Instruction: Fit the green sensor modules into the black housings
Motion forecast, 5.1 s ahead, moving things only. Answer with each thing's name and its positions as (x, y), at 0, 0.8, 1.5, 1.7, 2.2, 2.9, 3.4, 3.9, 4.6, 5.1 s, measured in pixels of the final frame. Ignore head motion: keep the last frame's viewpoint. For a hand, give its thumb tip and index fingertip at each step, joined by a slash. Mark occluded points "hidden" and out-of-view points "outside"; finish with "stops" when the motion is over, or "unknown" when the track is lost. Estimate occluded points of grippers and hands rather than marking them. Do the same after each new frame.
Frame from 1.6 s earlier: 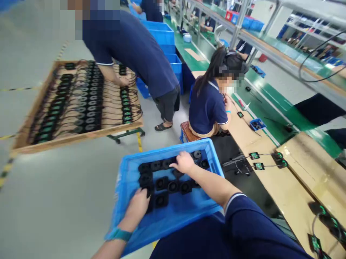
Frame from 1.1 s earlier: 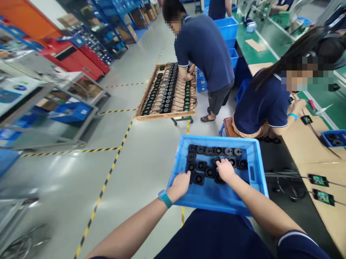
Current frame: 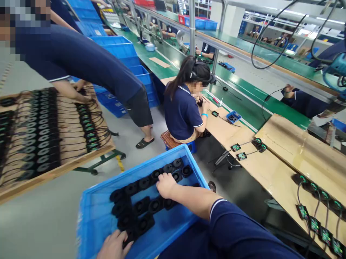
black round plastic part: hidden hidden hidden hidden hidden hidden (176, 165) (170, 167) (171, 167) (210, 158)
black round plastic part: hidden hidden hidden hidden hidden hidden (125, 211) (167, 195) (176, 207) (204, 158)
left hand: (129, 243)/(125, 246) (123, 248)/(123, 244) (121, 220)/(115, 228) (116, 212)/(114, 212) (116, 212)/(114, 208) (118, 210)/(119, 211) (129, 195)/(128, 203) (165, 186)/(165, 194) (178, 196)/(178, 206) (208, 151)/(208, 156)
right hand: (159, 189)/(160, 185) (156, 193)/(158, 187) (152, 191)/(158, 188) (155, 182)/(164, 184) (172, 171)/(174, 168) (174, 165)/(174, 164) (173, 166)/(176, 163) (170, 168)/(172, 163) (166, 166)/(169, 163) (199, 147)/(202, 160)

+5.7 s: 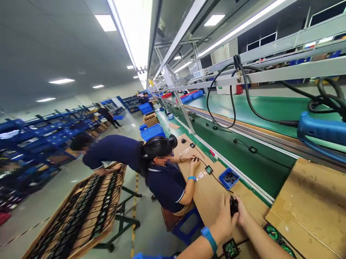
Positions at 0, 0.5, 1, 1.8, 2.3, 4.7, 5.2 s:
black round plastic part: (234, 206) (228, 177) hidden hidden hidden hidden hidden
black round plastic part: (232, 207) (227, 179) hidden hidden hidden hidden hidden
left hand: (235, 218)/(229, 198) outside outside outside outside unknown
right hand: (232, 192)/(229, 200) (228, 169)/(228, 171) unknown

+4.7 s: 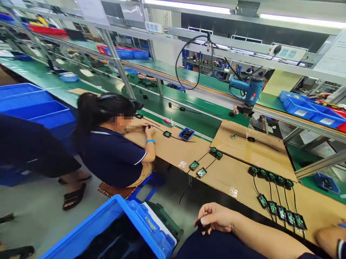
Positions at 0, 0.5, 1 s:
black round plastic part: (204, 225) (202, 216) (226, 189)
right hand: (201, 223)/(200, 219) (196, 209)/(197, 210) (221, 175)/(216, 184)

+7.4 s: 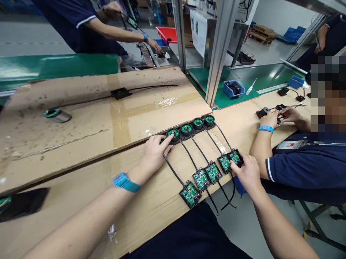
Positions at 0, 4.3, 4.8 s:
green sensor module with cable: (56, 115) (79, 210) (83, 216)
right hand: (233, 160)/(237, 152) (101, 195)/(101, 201) (84, 224)/(77, 208)

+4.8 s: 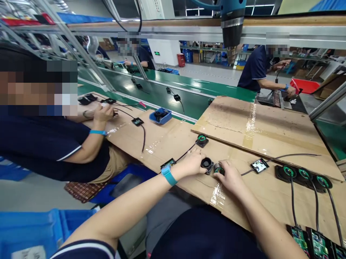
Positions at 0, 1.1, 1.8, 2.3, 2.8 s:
black square housing: (207, 165) (212, 164) (211, 168) (215, 164) (227, 157)
green sensor module with cable: (218, 169) (226, 161) (211, 165) (217, 162) (228, 156)
left hand: (206, 172)/(205, 161) (215, 169)/(210, 154) (209, 172)/(213, 158) (219, 188)/(208, 152) (212, 181)/(207, 153)
right hand: (216, 173)/(217, 163) (223, 166)/(227, 156) (210, 170)/(213, 160) (217, 168)/(219, 160) (224, 164)/(224, 160)

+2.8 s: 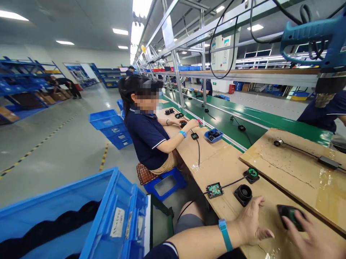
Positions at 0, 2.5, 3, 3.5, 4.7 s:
black square housing: (291, 217) hidden hidden hidden outside
black square housing: (244, 194) (269, 208) (269, 206) (268, 204) (285, 232)
green sensor module with cable: (294, 217) hidden hidden hidden outside
green sensor module with cable: (278, 143) (281, 143) (275, 145) (300, 208) (297, 234)
left hand: (277, 248)/(264, 199) (272, 220)/(273, 206) unknown
right hand: (286, 225)/(285, 218) (316, 163)/(323, 166) (272, 144)/(275, 145) (289, 220)/(298, 219) (298, 243)/(298, 248)

